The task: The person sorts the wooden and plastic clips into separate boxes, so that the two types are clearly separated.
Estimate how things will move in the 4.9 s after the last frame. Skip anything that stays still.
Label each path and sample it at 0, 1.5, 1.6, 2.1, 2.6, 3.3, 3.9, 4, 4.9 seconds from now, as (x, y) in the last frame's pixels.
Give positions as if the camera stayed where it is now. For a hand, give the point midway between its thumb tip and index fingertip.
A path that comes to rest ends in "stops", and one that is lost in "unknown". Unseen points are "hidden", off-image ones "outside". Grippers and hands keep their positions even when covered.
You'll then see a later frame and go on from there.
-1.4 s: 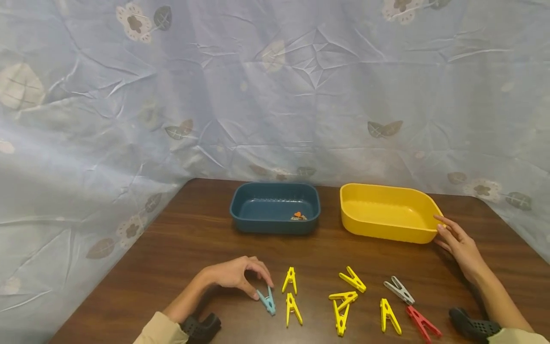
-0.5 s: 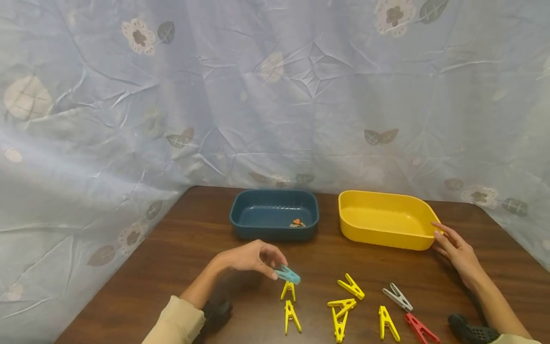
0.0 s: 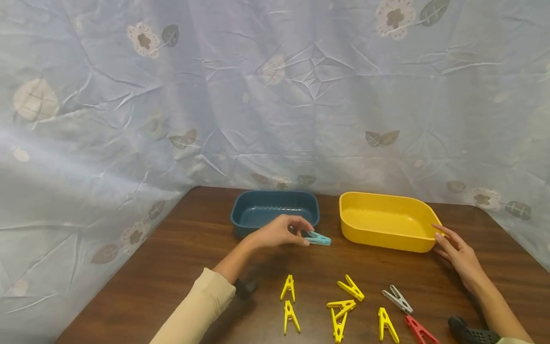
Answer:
light blue plastic clip: (318, 239) (367, 209) (368, 211) (364, 216) (364, 218) (361, 226) stops
left hand: (310, 237) (359, 210) (359, 212) (356, 216) (356, 217) (357, 212) (351, 220) (343, 225) (291, 284)

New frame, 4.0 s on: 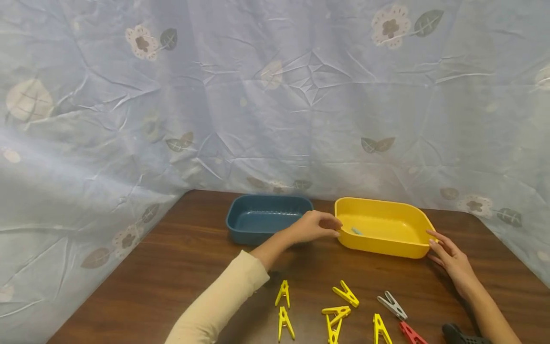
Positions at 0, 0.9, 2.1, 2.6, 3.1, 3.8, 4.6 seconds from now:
yellow plastic clip: (284, 292) (286, 293) (287, 280) (292, 268) (297, 256) (317, 242) (338, 229)
left hand: (339, 230) (286, 289) (286, 281) (291, 267) (295, 256) (315, 241) (336, 228)

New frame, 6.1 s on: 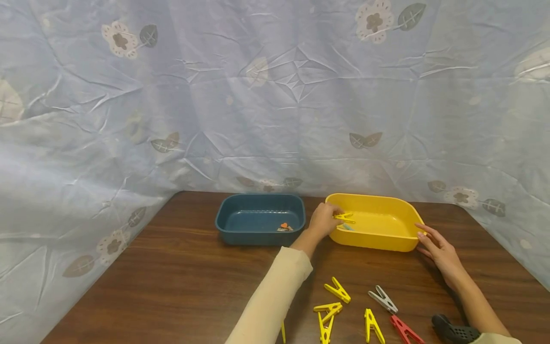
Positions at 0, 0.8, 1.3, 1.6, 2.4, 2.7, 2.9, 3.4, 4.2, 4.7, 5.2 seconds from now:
yellow plastic clip: (283, 331) (283, 331) (283, 331) (283, 331) (283, 331) (283, 331) (283, 331) (283, 331) (286, 324) (289, 317) (290, 317)
left hand: (342, 217) (342, 217) (342, 217) (342, 215) (344, 215) (337, 229) (328, 247) (308, 288) (284, 313) stops

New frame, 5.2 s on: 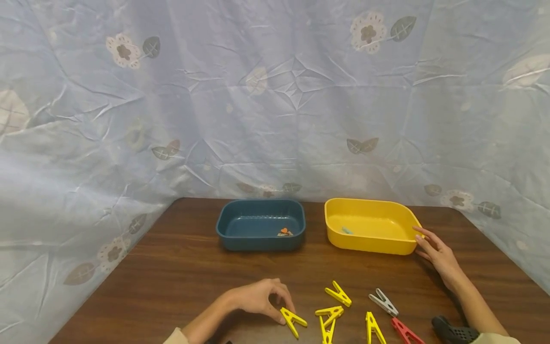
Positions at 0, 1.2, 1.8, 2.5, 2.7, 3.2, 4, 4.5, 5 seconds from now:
yellow plastic clip: (292, 320) (307, 280) (313, 259) (325, 242) (328, 235) (337, 222) (343, 219) stops
left hand: (289, 317) (303, 278) (309, 259) (320, 241) (324, 235) (332, 222) (340, 218) stops

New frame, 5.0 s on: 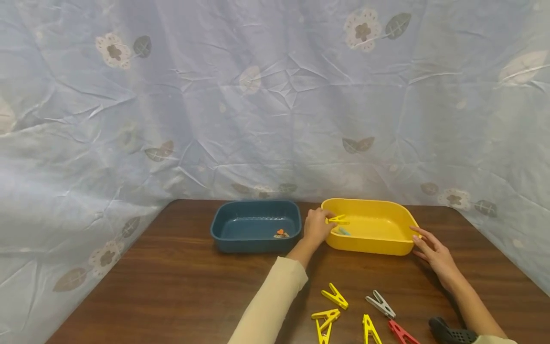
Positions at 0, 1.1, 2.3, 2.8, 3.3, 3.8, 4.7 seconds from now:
left hand: (334, 219) (334, 219) (335, 219) (335, 220) (334, 218) (338, 217) (340, 276)

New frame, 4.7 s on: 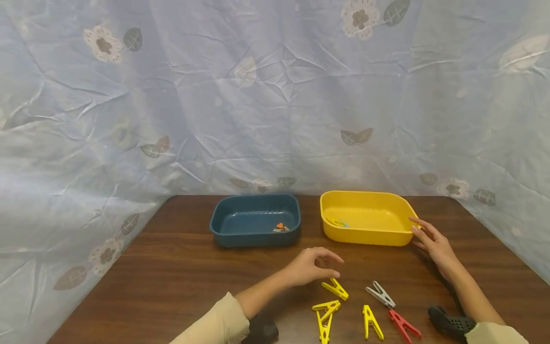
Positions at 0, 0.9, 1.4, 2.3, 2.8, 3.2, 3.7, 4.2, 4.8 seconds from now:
yellow plastic clip: (337, 289) (336, 286) (337, 285) (337, 275) (338, 274) (338, 272) (340, 256) (340, 234) (340, 215)
left hand: (340, 268) (332, 282) (330, 281) (331, 274) (331, 273) (330, 271) (333, 256) (333, 234) (336, 215)

